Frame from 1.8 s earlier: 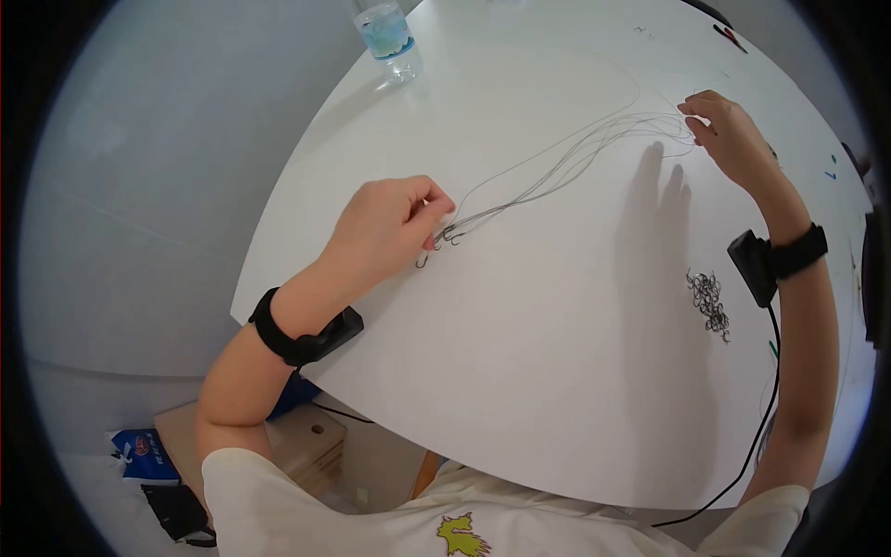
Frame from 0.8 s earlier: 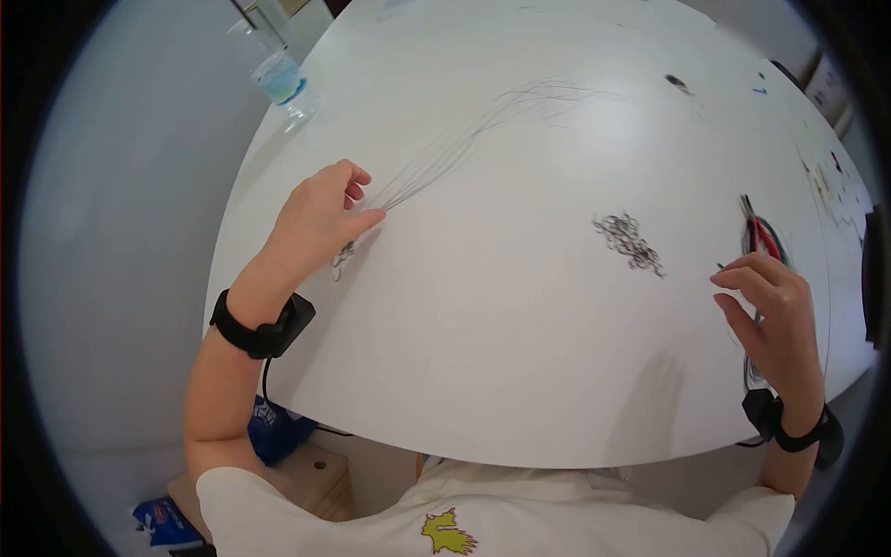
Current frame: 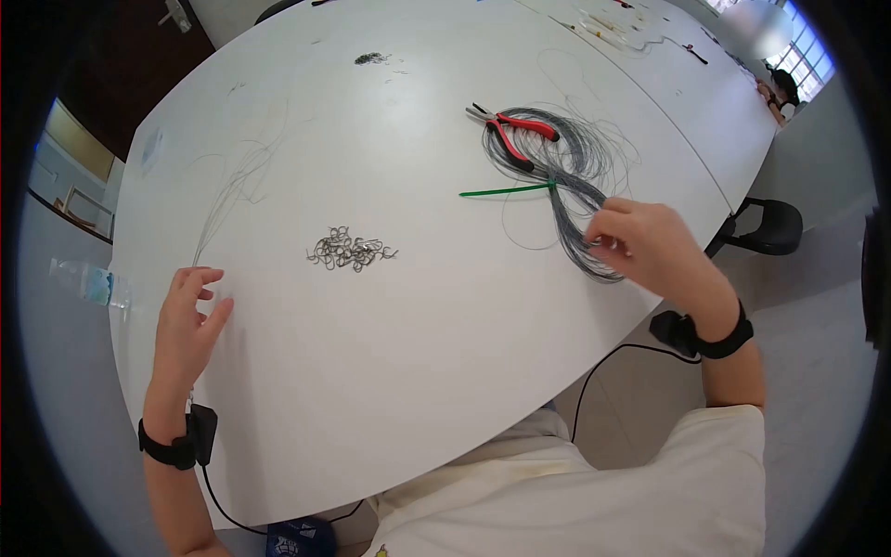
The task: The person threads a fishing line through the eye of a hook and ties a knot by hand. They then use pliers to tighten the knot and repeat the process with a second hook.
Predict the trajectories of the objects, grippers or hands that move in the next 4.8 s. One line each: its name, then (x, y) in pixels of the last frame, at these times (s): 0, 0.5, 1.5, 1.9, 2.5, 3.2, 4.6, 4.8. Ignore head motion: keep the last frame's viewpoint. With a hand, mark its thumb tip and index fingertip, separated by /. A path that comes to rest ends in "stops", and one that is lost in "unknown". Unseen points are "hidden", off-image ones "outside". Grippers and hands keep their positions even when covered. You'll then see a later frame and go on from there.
gray fishing line strand: (592, 242) (524, 258) (401, 271) (366, 325) (356, 336) (314, 348) (268, 406) (291, 478)
left hand: (224, 303)/(218, 279) (366, 358)/(380, 352) (212, 356)/(252, 363) (365, 327)/(398, 336) (350, 331)/(399, 352) (293, 309)/(313, 315) (269, 345)/(273, 327) (327, 308)/(334, 279)
right hand: (602, 248)/(604, 240) (503, 338)/(509, 321) (415, 274)/(417, 270) (369, 325)/(370, 323) (379, 301)/(340, 297) (349, 375)/(317, 357) (347, 282)/(356, 279) (348, 289)/(357, 284)

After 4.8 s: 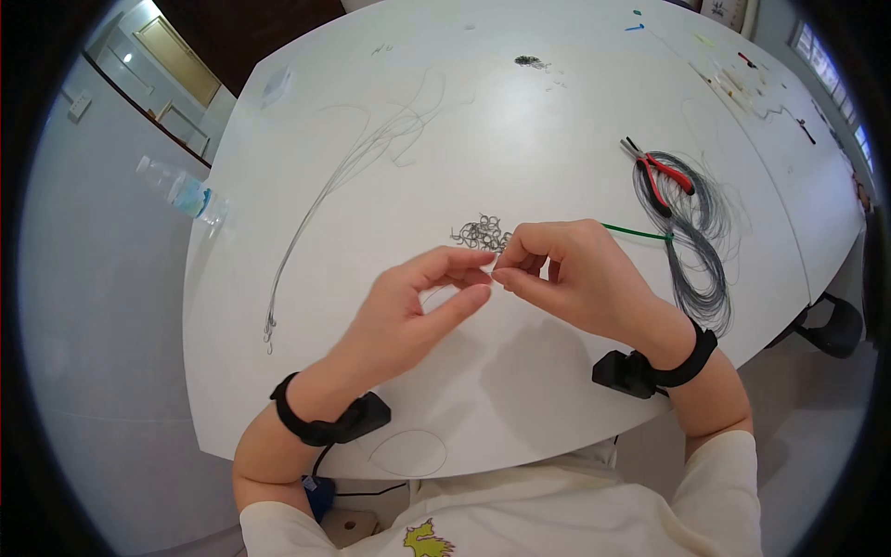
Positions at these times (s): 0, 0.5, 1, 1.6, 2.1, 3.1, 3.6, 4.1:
gray fishing line strand: (381, 446) (409, 420) (403, 418) (405, 419) (405, 421) (409, 427) (404, 426) (402, 422)
small metal fishing hook: hidden hidden hidden hidden hidden (485, 216) (488, 238) (467, 261)
left hand: (482, 290)/(491, 264) (475, 271)/(475, 278) (471, 273)/(475, 282) (474, 276)/(477, 280) (478, 280)/(478, 285) (490, 299)/(490, 305) (471, 275)/(475, 281) (460, 264)/(466, 276)
right hand: (508, 278)/(515, 276) (512, 283)/(517, 261) (506, 278)/(516, 272) (512, 278)/(522, 272) (510, 283)/(517, 277) (492, 209)/(498, 204) (498, 234)/(492, 233) (475, 263)/(470, 258)

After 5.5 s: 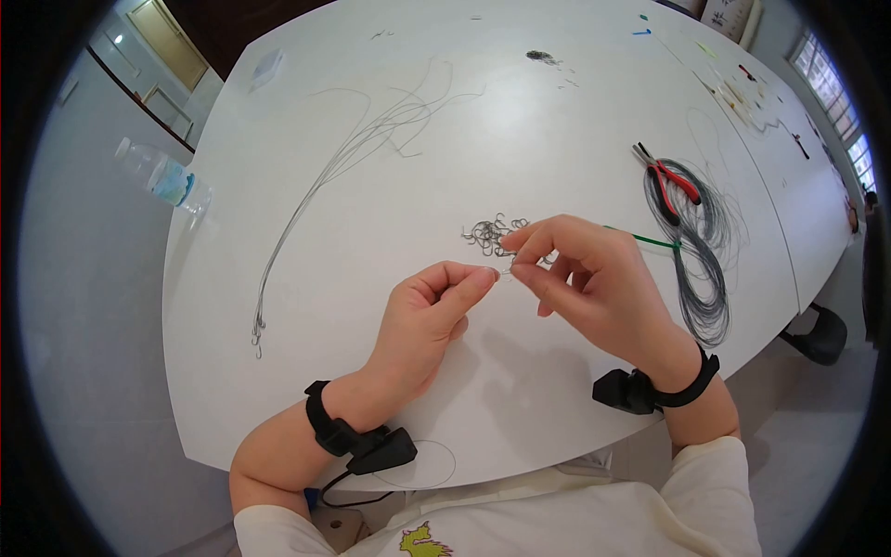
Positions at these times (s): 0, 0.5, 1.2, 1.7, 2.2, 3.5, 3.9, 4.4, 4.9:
gray fishing line strand: (423, 440) (425, 440) (425, 439) (426, 439) (425, 441) (423, 441) (427, 444) (543, 280) (572, 276)
small metal fishing hook: (497, 273) (497, 274) (495, 275) (493, 274) (492, 285) (500, 285) (496, 271) (467, 257) (480, 271)
left hand: (484, 273)/(491, 281) (482, 271)/(496, 282) (481, 272)/(487, 281) (479, 274)/(486, 282) (470, 263)/(497, 273) (490, 286)/(490, 290) (485, 270)/(493, 273) (459, 257)/(460, 267) (474, 270)/(474, 278)
right hand: (526, 276)/(534, 270) (510, 279)/(525, 276) (525, 281)/(531, 279) (510, 291)/(519, 272) (518, 282)/(528, 282) (518, 288)/(528, 288) (481, 342)/(449, 302) (726, 202)/(707, 232) (806, 151)/(807, 160)

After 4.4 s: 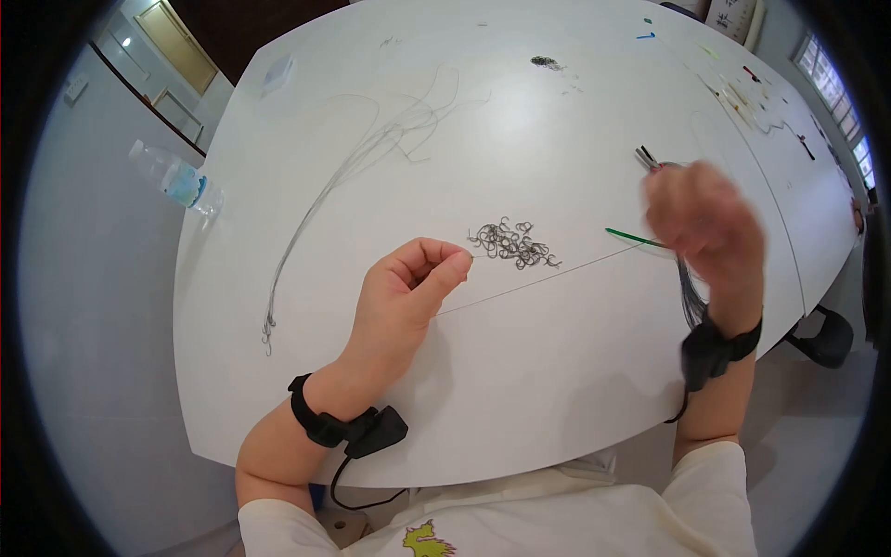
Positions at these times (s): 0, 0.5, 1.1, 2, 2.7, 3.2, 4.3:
gray fishing line strand: (543, 280) (571, 277) (558, 322) (529, 326) (526, 325) (530, 325) (519, 329)
small metal fishing hook: (471, 258) (484, 272) (509, 304) (504, 292) stops
left hand: (463, 258)/(464, 268) (478, 270)/(478, 278) (500, 304)/(499, 309) (490, 298)/(487, 295) (489, 296)/(488, 291) (488, 296)/(480, 297) (481, 270)/(496, 282)
right hand: (720, 202)/(703, 232) (805, 149)/(806, 159) (565, 242)/(554, 226) (535, 279)/(553, 276) (539, 291)/(557, 285) (545, 266)/(547, 240) (532, 296)/(540, 293)

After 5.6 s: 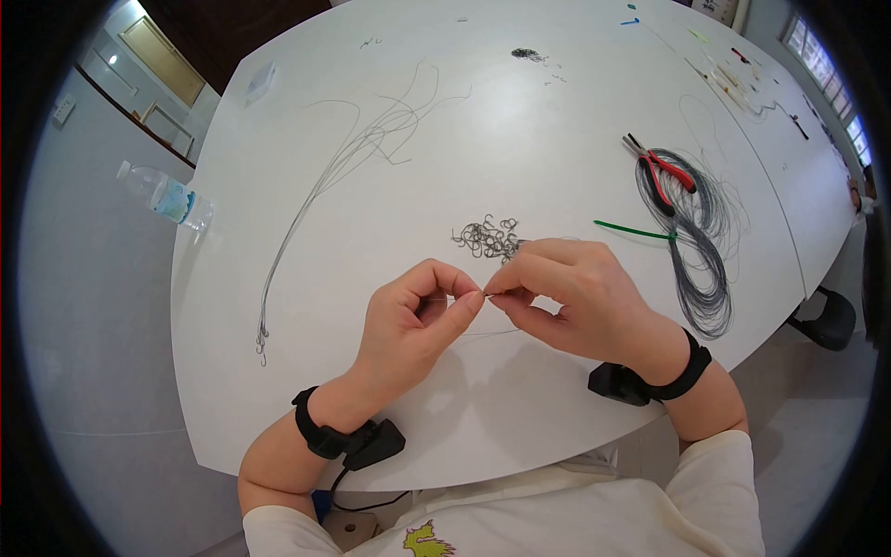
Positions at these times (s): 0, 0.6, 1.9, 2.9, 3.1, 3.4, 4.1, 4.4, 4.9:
gray fishing line strand: (496, 333) (500, 329) (489, 348) (495, 352) (495, 350) (504, 351) (507, 352) stops
small metal fishing hook: (483, 294) (479, 290) (460, 280) (461, 283) (463, 283) (471, 290) (473, 292) (473, 293) (482, 297)
left hand: (472, 299)/(467, 300) (466, 295)/(458, 296) (452, 284)/(447, 283) (454, 287)/(449, 286) (453, 288)/(448, 288) (456, 298)/(450, 296) (464, 297)/(455, 296) (460, 299)/(455, 295) (465, 305)/(462, 297)
right hand: (507, 300)/(508, 292) (516, 301)/(527, 291) (480, 302)/(489, 308) (506, 301)/(509, 303) (506, 303)/(509, 305) (511, 285)/(514, 284) (508, 295)/(509, 288) (529, 273)/(531, 267) (512, 292)/(520, 283)

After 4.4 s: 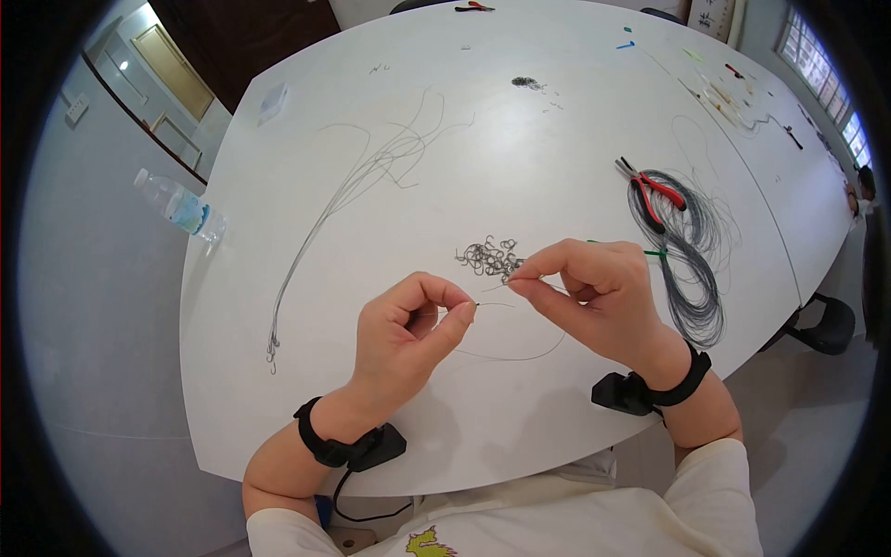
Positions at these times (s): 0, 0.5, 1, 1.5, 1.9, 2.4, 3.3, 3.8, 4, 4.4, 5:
gray fishing line strand: (512, 359) (511, 359) (511, 359) (511, 359) (509, 361) (488, 349) (508, 346) (504, 372) (494, 373) (477, 370) (485, 368)
small metal fishing hook: (475, 305) (483, 309) (485, 310) (482, 309) (473, 303) (461, 292) (482, 317) (474, 310) (469, 302) (462, 295) (464, 293)
left hand: (463, 311)/(458, 307) (467, 316)/(464, 309) (468, 315)/(466, 308) (469, 315)/(465, 312) (466, 305)/(460, 301) (446, 301)/(443, 298) (468, 322)/(462, 317) (457, 316)/(450, 317) (456, 307)/(448, 309) (451, 300)/(443, 300) (455, 298)/(450, 299)
right hand: (525, 286)/(526, 280) (510, 303)/(516, 295) (509, 307)/(515, 300) (508, 311)/(516, 306) (495, 298)/(499, 298) (481, 320)/(492, 323) (506, 296)/(513, 290) (486, 314)/(497, 311) (482, 319)/(490, 317) (482, 327)/(488, 332) (497, 331)/(489, 320)

